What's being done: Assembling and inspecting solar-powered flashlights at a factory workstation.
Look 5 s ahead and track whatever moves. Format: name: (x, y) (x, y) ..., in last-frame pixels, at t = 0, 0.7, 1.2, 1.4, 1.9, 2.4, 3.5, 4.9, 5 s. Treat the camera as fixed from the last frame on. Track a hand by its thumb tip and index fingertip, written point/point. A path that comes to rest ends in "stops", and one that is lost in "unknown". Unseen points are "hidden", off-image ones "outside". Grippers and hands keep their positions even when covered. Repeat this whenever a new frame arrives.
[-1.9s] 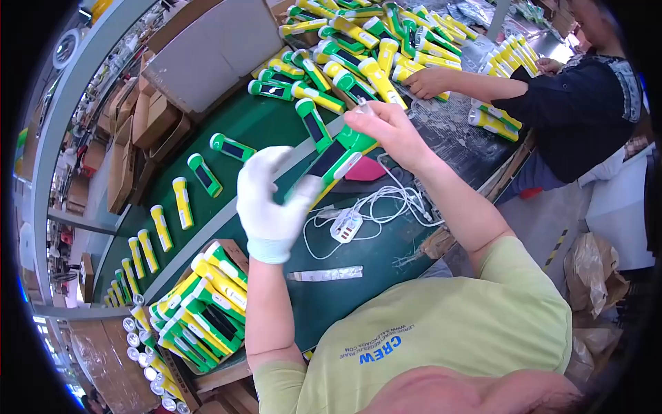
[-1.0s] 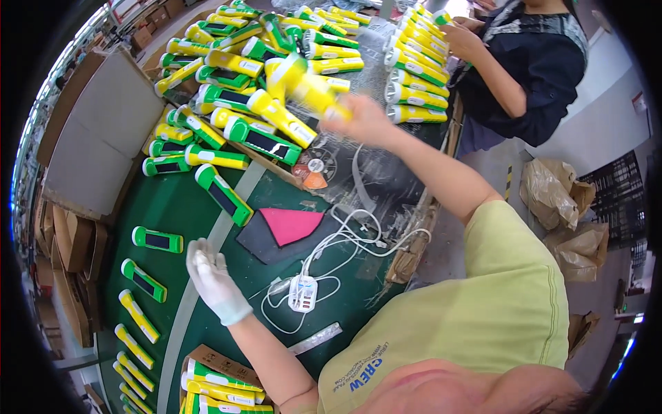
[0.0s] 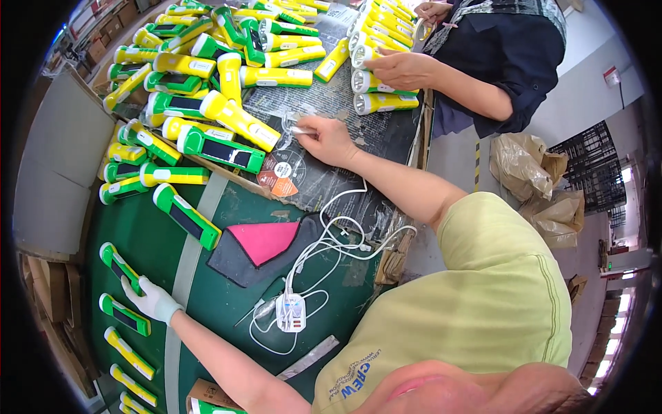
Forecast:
green and yellow solar flashlight: (121, 267) (241, 311) (293, 341) (279, 326) (248, 327) (234, 322) (281, 350) (297, 314) (288, 308)
white charging cable: (346, 193) (355, 231) (369, 340) (346, 337) (330, 292) (319, 281) (324, 349) (344, 326) (338, 318)
left hand: (139, 280)/(124, 277) (255, 409)/(224, 355) (319, 379)/(281, 368) (295, 352)/(271, 332) (227, 346)/(232, 322) (206, 348)/(208, 318) (266, 380)/(260, 346) (333, 338)/(307, 325) (318, 327)/(286, 320)
right hand: (304, 132)/(304, 125) (299, 219)/(317, 209) (329, 346)/(285, 328) (299, 327)/(267, 311) (293, 347)/(284, 353) (330, 349)/(323, 356) (287, 341)/(281, 341) (307, 355)/(284, 332) (296, 343)/(274, 320)

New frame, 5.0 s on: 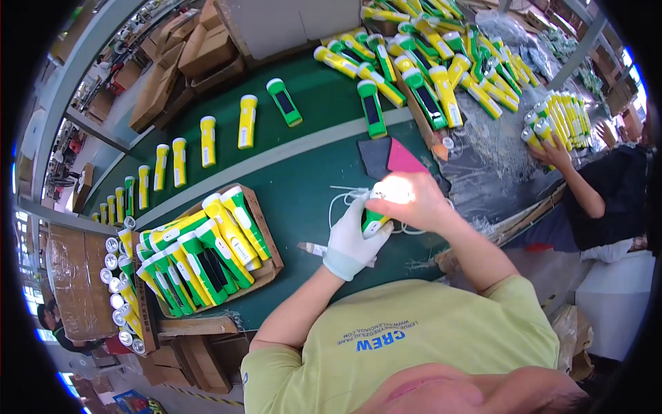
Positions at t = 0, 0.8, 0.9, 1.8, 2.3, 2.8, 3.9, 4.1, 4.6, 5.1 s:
green and yellow solar flashlight: (381, 208) (348, 191) (347, 187) (335, 177) (345, 189) (360, 198) (357, 236) (323, 216) (554, 130) (496, 129)
white charging cable: (414, 231) (438, 201) (442, 199) (428, 206) (424, 208) (427, 209) (446, 211) (442, 196) (483, 185) (465, 180)
left hand: (390, 231)/(376, 208) (344, 171)/(352, 173) (350, 169)/(351, 169) (328, 153)/(340, 157) (343, 167)/(352, 169) (336, 179)/(367, 182) (328, 205)/(370, 199) (296, 206)/(325, 183) (370, 206)/(359, 172) (314, 132)/(320, 132)
right hand: (375, 217)/(379, 194) (371, 206)/(367, 203) (367, 211)/(363, 207) (369, 263)/(366, 260) (362, 272)/(357, 269) (365, 252)/(358, 248) (381, 208)/(378, 206) (439, 162)/(440, 158) (494, 155)/(492, 139) (487, 151)/(492, 145)

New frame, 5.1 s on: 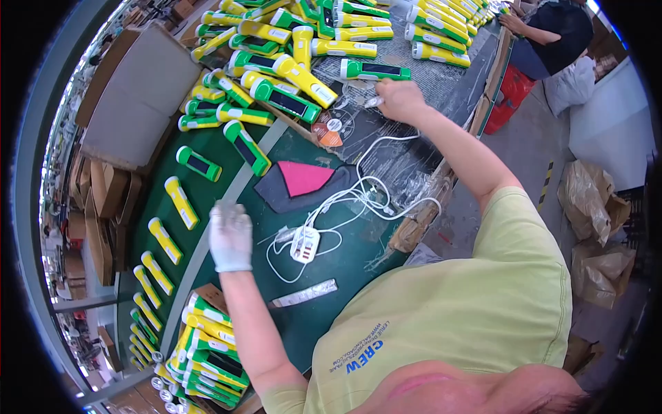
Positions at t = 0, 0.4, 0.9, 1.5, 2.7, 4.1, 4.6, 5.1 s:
green and yellow solar flashlight: (375, 70) (366, 73) (358, 80) stops
green and yellow solar flashlight: (181, 202) (179, 199) (224, 205) (278, 265) (270, 251) (271, 283) (256, 282) (268, 264)
white charging cable: (378, 142) (394, 150) (401, 156) (337, 264) (334, 215) (305, 257) (330, 245) (336, 230)
left hand: (213, 209)/(220, 201) (194, 213)/(179, 219) (214, 245)/(218, 227) (241, 271)/(253, 270) (269, 236)/(266, 229) (255, 274)/(274, 247) (226, 273)/(253, 246) (256, 250)/(268, 232)
right hand: (382, 99)/(382, 88) (381, 79)/(394, 70) (387, 78)/(395, 64) (293, 232)/(277, 206) (303, 253)/(292, 256) (292, 256)/(286, 254) (312, 229)/(311, 212) (300, 289)/(292, 270)

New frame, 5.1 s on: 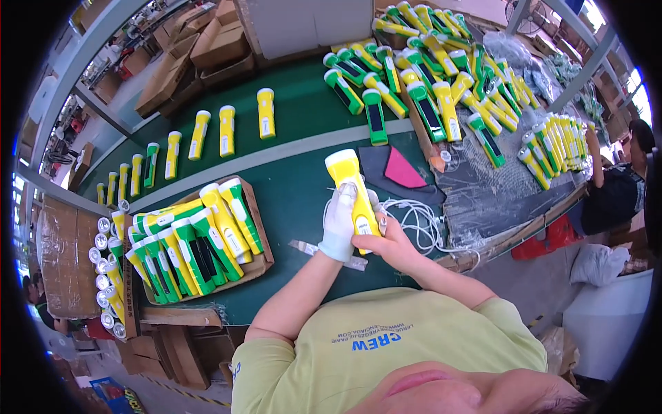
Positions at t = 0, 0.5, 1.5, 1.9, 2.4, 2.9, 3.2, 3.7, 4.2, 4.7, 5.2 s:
green and yellow solar flashlight: (354, 200) (427, 142) (473, 133) stops
green and yellow solar flashlight: (217, 244) (217, 244) (225, 200) (359, 206) (342, 208) (337, 203) (348, 191) (350, 190) (351, 226) (361, 230) (327, 200)
white charging cable: (419, 217) (449, 208) (458, 217) (406, 239) (408, 238) (423, 209) (421, 205) (418, 212) (397, 210) (400, 238) (403, 225)
left hand: (347, 183)/(362, 180) (315, 193)/(323, 184) (245, 206)/(221, 183) (328, 218)/(335, 181) (345, 190)/(350, 179) (325, 177)/(342, 181) (350, 177)/(352, 174) (338, 172)/(354, 171) (332, 188)/(364, 193) (334, 185)/(378, 195) (326, 186)/(325, 179)
right hand: (355, 240)/(353, 224) (453, 160)/(455, 155) (463, 176)/(476, 186) (374, 218)/(382, 182) (391, 212)/(391, 178) (363, 226)/(359, 217) (360, 233)/(358, 229) (358, 255)/(352, 251) (376, 201)/(372, 201) (378, 203)/(373, 202) (406, 195)/(416, 195)

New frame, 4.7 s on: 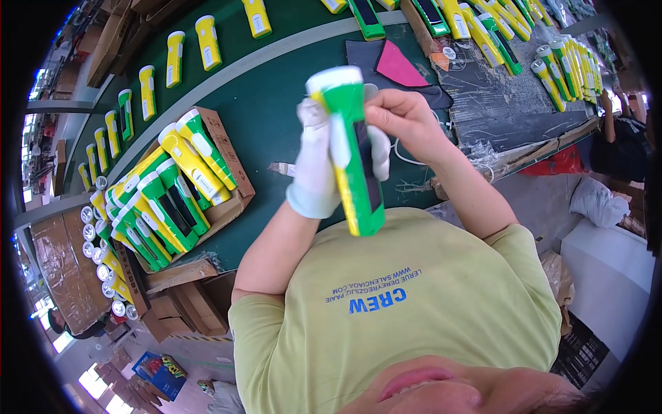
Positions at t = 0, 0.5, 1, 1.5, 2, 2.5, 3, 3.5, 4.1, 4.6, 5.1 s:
green and yellow solar flashlight: (350, 150) (300, 115) (442, 31) (524, 38) (529, 42) stops
green and yellow solar flashlight: (257, 16) (257, 16) (257, 16) (257, 16) outside (436, 71) (299, 97) (326, 103) (262, 126) (352, 116) (359, 110)
white charging cable: (401, 155) (404, 137) (473, 131) (470, 108) (471, 110) (440, 129) (431, 123) (433, 119) (421, 123) (403, 144) (384, 142)
left hand: (306, 95)/(368, 101) (296, 98)/(296, 89) (313, 95)/(324, 79) (295, 33)/(291, 34) (251, 16)/(256, 15) (301, 89)/(324, 101) (302, 74)/(322, 77) (318, 86)/(329, 88) (315, 66)/(328, 65) (303, 90)/(352, 97) (354, 108)/(343, 95)
right hand: (369, 112)/(364, 111) (405, 101)/(417, 100) (476, 72)/(478, 66) (514, 58)/(522, 59) (517, 57)/(526, 57) (420, 85)/(412, 65) (418, 85)/(412, 66) (363, 131)/(353, 123) (360, 201)/(347, 198) (377, 103)/(369, 99) (379, 109)/(372, 104)

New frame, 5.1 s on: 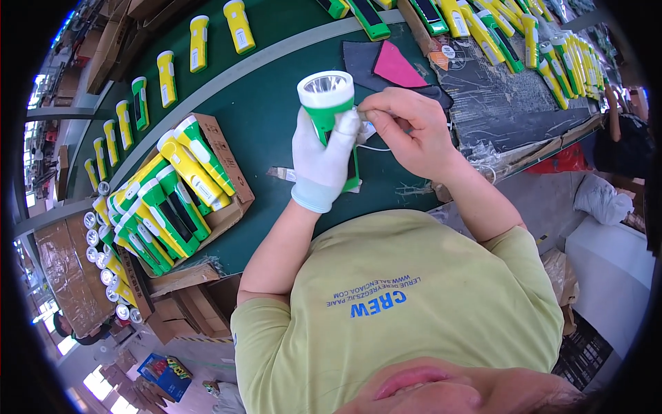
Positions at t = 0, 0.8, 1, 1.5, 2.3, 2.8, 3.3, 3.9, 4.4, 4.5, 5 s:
green and yellow solar flashlight: (334, 129) (318, 167) (287, 141) (473, 33) (521, 29) hidden (483, 47) (524, 37) (538, 42) stops
green and yellow solar flashlight: (193, 170) (193, 170) (193, 170) (193, 170) (193, 170) (195, 179) (197, 187) (320, 123) (316, 107) (319, 112) (327, 111)
white charging cable: (381, 147) (402, 137) (439, 138) (473, 129) (474, 105) (476, 99) (461, 126) (472, 98) (426, 159) (439, 118) (419, 116)
left hand: (350, 113)/(339, 99) (238, 141)/(334, 111) (251, 120)/(281, 107) (250, 143)/(225, 119) (171, 175)/(148, 170) (204, 172)/(168, 168) (200, 189)/(179, 174) (316, 130)/(300, 95) (299, 85)/(316, 85) (303, 89)/(319, 89) (337, 100)/(337, 90)
right hand: (375, 113)/(368, 108) (410, 88)/(403, 79) (430, 104)/(439, 88) (488, 71)/(494, 61) (516, 46)/(528, 53) (613, 92)/(609, 80) (487, 93)/(490, 77) (516, 42)/(518, 50) (394, 128)/(384, 121) (378, 138)/(372, 129) (361, 167)/(356, 165)

